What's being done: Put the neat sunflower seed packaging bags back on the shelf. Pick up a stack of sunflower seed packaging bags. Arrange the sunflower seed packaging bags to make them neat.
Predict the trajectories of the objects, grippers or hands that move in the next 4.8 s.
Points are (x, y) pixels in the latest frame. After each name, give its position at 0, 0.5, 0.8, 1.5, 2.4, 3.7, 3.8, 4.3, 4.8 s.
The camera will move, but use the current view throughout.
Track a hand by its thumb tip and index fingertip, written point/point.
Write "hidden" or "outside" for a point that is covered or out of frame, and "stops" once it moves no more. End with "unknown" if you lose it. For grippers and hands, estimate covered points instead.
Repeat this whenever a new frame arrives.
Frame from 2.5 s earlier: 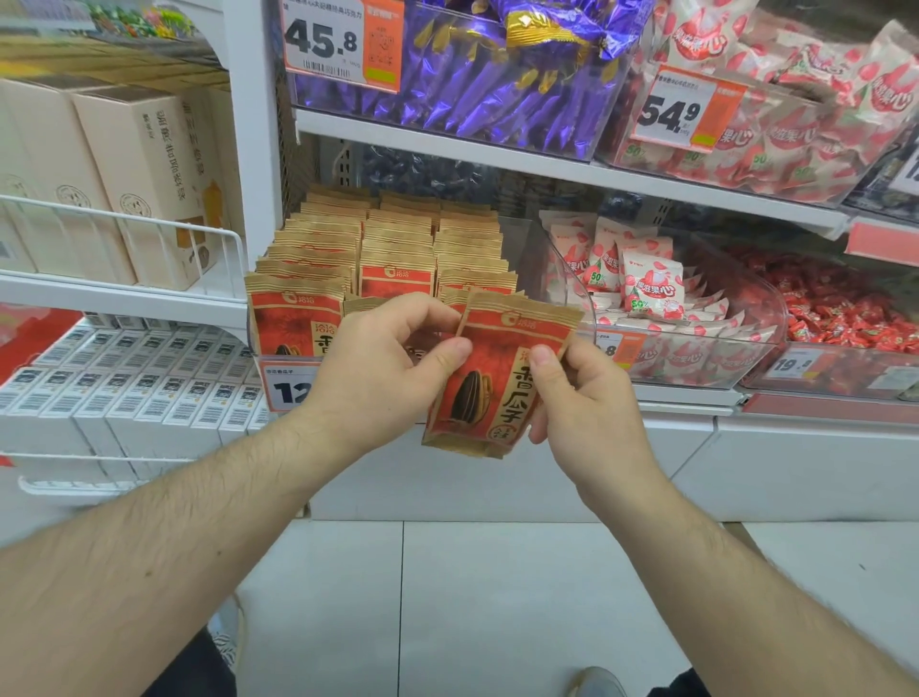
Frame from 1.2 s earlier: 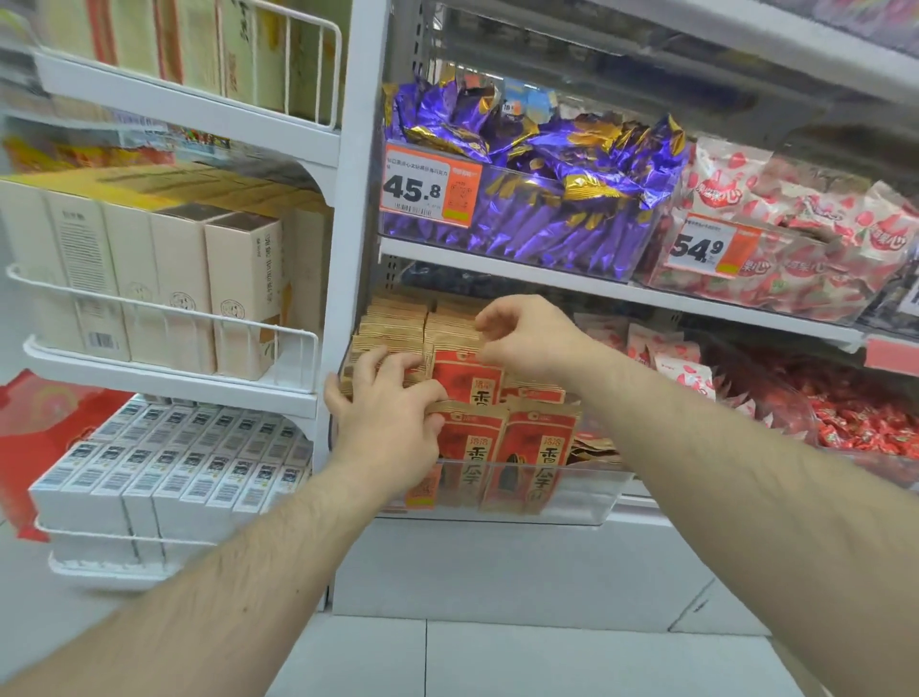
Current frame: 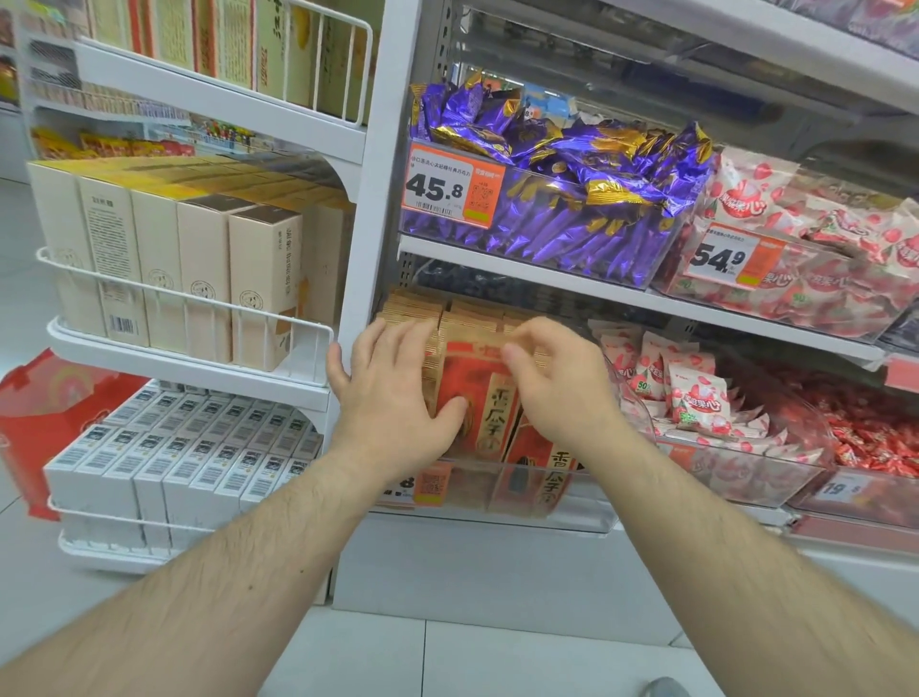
red and gold sunflower seed bag: (477, 395) (515, 366) (496, 443) (523, 472) (524, 430) (527, 469) (527, 486) (547, 523) (551, 524)
left hand: (465, 395)/(433, 319) (496, 418)/(498, 365) (485, 485)/(490, 450) (504, 500)/(510, 473) (513, 450)/(513, 428) (556, 453)/(509, 452) (543, 466)/(512, 451) (570, 528)/(550, 488) (565, 482)/(548, 486)
right hand: (504, 343)/(498, 352) (584, 270)/(569, 269) (538, 339)/(517, 344) (572, 392)/(551, 411) (564, 444)/(543, 453) (512, 567)/(518, 428) (510, 554)/(517, 436) (582, 467)/(559, 476) (562, 443)/(551, 472)

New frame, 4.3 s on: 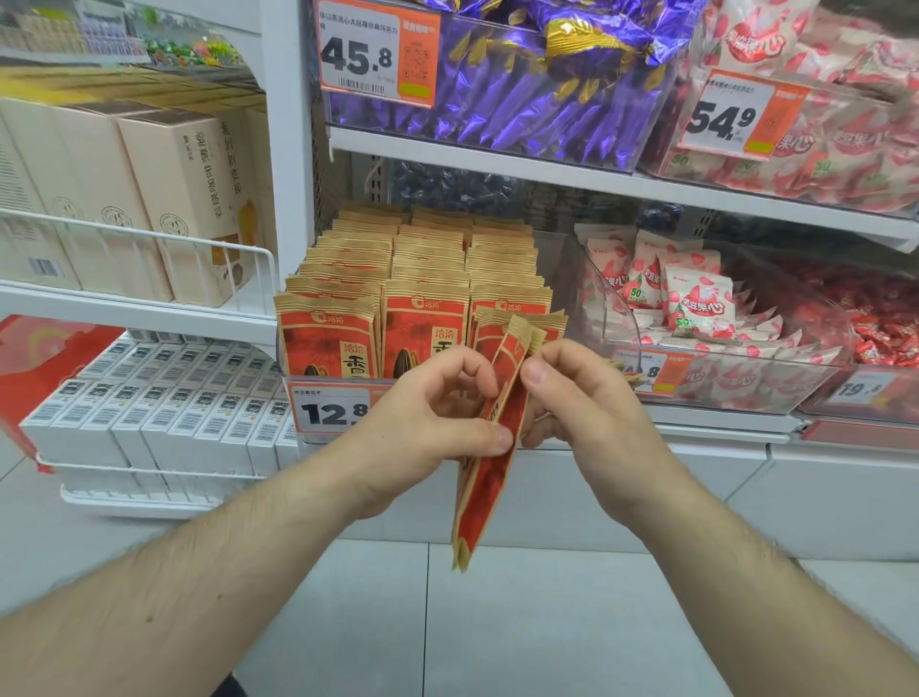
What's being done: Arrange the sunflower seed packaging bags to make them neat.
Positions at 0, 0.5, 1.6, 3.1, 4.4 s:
red and gold sunflower seed bag: (492, 438) (502, 441) (482, 417) (482, 391) (497, 415)
left hand: (514, 442)/(499, 401) (512, 391)/(493, 398) (483, 363)/(466, 377) (447, 331)/(442, 346) (464, 372)/(452, 380)
right hand: (526, 371)/(513, 388) (516, 351)/(508, 386) (482, 475)/(478, 360) (474, 461)/(490, 323) (540, 363)/(523, 382)

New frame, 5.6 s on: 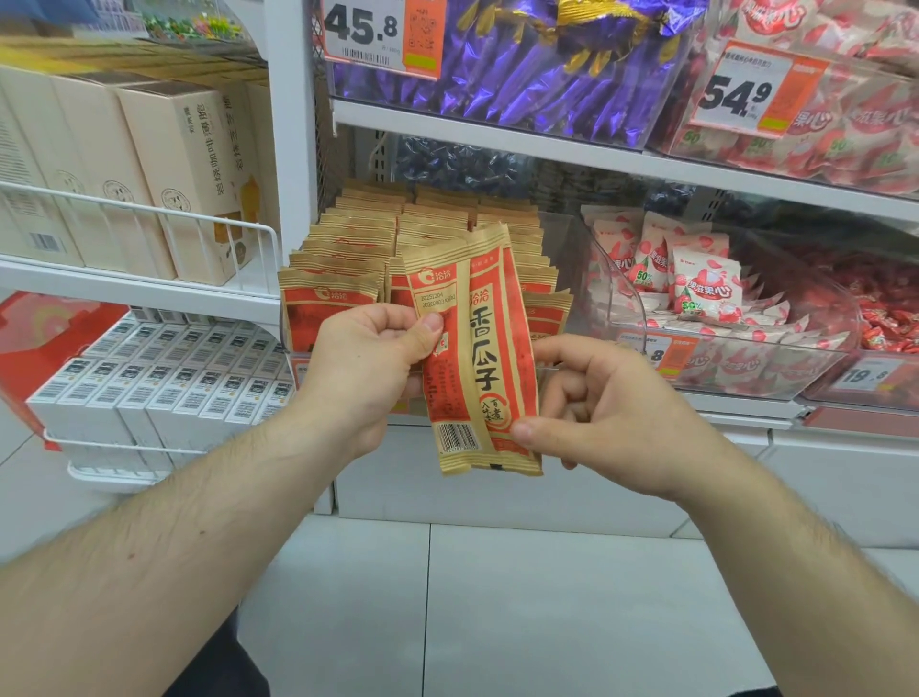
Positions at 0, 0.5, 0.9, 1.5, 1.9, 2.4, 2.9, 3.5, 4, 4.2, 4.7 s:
red and gold sunflower seed bag: (474, 352) (487, 380) (493, 424) (491, 427) (478, 408) (458, 386) (485, 343) (487, 348) (544, 355) (538, 356) (533, 359)
left hand: (437, 315)/(437, 327) (486, 321)/(451, 320) (525, 364)/(492, 363) (503, 361)/(469, 367) (483, 342)/(453, 348) (456, 308)/(461, 301) (431, 289)/(457, 294) (456, 329)/(427, 340) (476, 346)/(472, 362) (478, 341)/(466, 358) (482, 352)/(469, 360)
right hand: (506, 432)/(497, 366) (487, 462)/(450, 366) (514, 343)/(519, 408) (500, 377)/(501, 401) (494, 435)/(479, 379) (490, 494)/(456, 352) (478, 462)/(482, 306) (484, 394)/(563, 252) (508, 385)/(549, 319) (514, 361)/(545, 326) (579, 330)/(537, 329)

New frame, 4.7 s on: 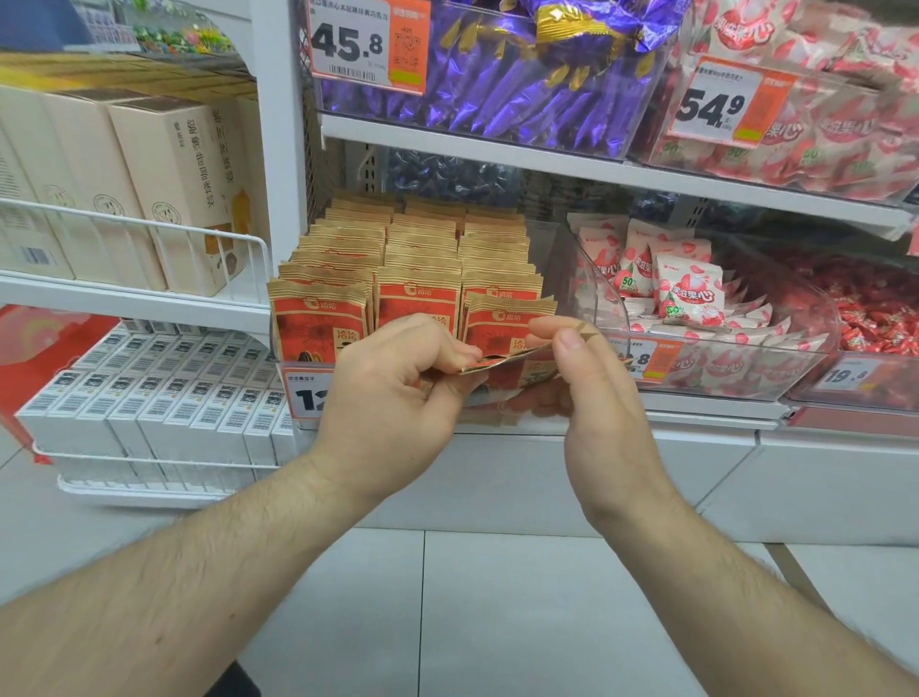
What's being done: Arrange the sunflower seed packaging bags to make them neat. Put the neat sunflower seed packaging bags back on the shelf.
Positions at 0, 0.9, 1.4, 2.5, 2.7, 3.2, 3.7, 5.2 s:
red and gold sunflower seed bag: (517, 365) (497, 319) (484, 312) (501, 361) (501, 365) (438, 238) (415, 324) hidden
left hand: (468, 358)/(456, 367) (481, 356)/(483, 353) (464, 315)/(488, 322) (459, 406)/(472, 375) (452, 403)/(453, 360) (375, 336)/(338, 251) (387, 340)/(342, 255) (511, 248)/(494, 235)
right hand: (559, 337)/(519, 336) (536, 328)/(592, 259) (453, 394)/(525, 294) (522, 355)/(558, 286) (527, 356)/(522, 355) (463, 222)/(445, 224) (423, 272)/(424, 266) (493, 173)/(500, 183)

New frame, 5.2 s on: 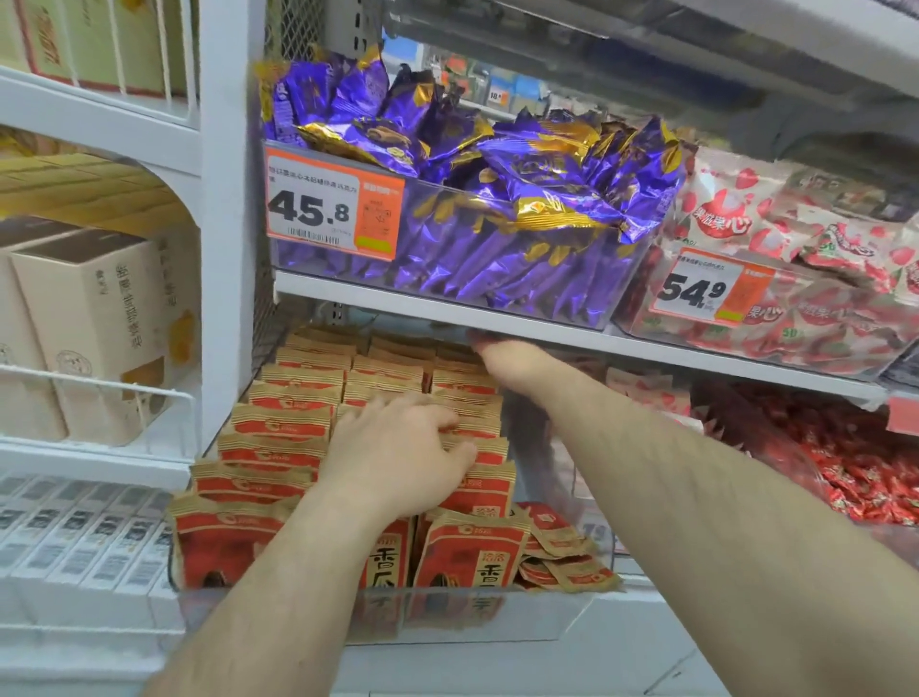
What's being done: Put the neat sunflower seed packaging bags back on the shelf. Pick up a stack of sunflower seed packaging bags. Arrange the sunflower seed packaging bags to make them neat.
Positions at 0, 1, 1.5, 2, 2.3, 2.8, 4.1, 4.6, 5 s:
red and gold sunflower seed bag: hidden hidden (543, 352) (702, 591) (696, 689) (678, 681) (656, 652) outside outside
left hand: (482, 431)/(464, 400) (477, 433)/(455, 397) (485, 410)/(459, 360) (665, 624)/(657, 544) outside/(657, 657) outside/(645, 657) (631, 615)/(601, 588) outside outside
right hand: (467, 323)/(474, 324) (482, 353)/(476, 358) (590, 333)/(580, 329) (790, 442)/(782, 458) (793, 565)/(767, 583) (751, 610)/(711, 632) outside/(659, 632) outside (751, 653)/outside

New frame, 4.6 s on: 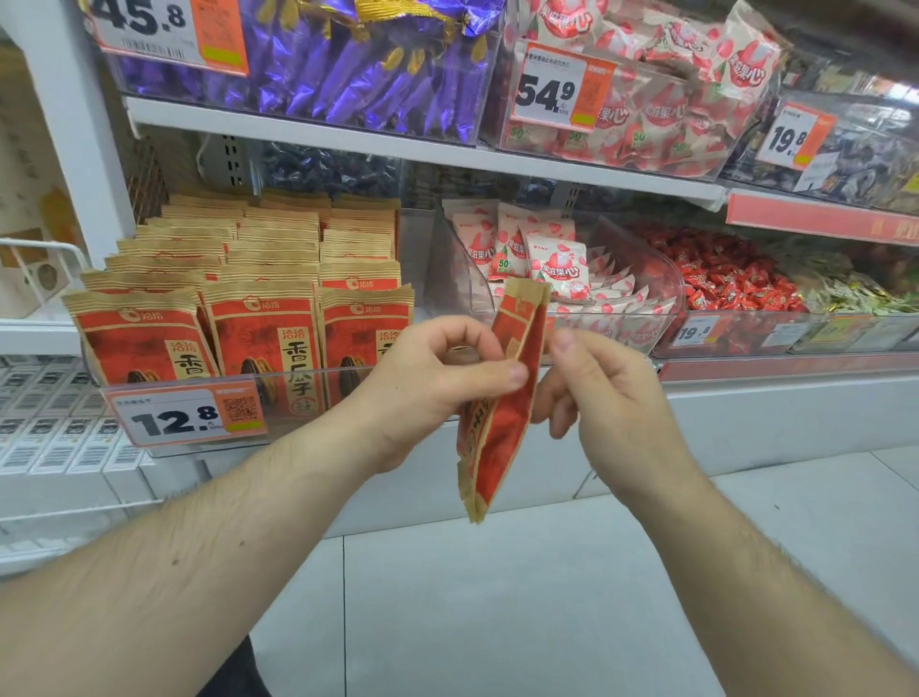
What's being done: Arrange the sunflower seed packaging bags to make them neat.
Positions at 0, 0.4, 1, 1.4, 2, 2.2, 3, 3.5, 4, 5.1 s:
red and gold sunflower seed bag: (501, 400) (510, 414) (503, 398) (494, 379) (475, 354) (472, 351) (487, 347) (526, 407) (512, 370) (498, 353)
left hand: (534, 381)/(506, 370) (536, 388)/(517, 390) (503, 350)/(502, 364) (491, 332)/(497, 341) (470, 306)/(481, 311) (465, 303)/(481, 305) (466, 338)/(457, 332) (497, 393)/(488, 384) (478, 354)/(470, 347) (475, 333)/(456, 310)
right hand: (551, 334)/(520, 355) (564, 325)/(526, 368) (520, 366)/(510, 352) (511, 401)/(498, 347) (492, 455)/(480, 328) (491, 450)/(483, 325) (480, 437)/(506, 314) (591, 328)/(562, 360) (559, 341)/(536, 359) (489, 456)/(486, 308)

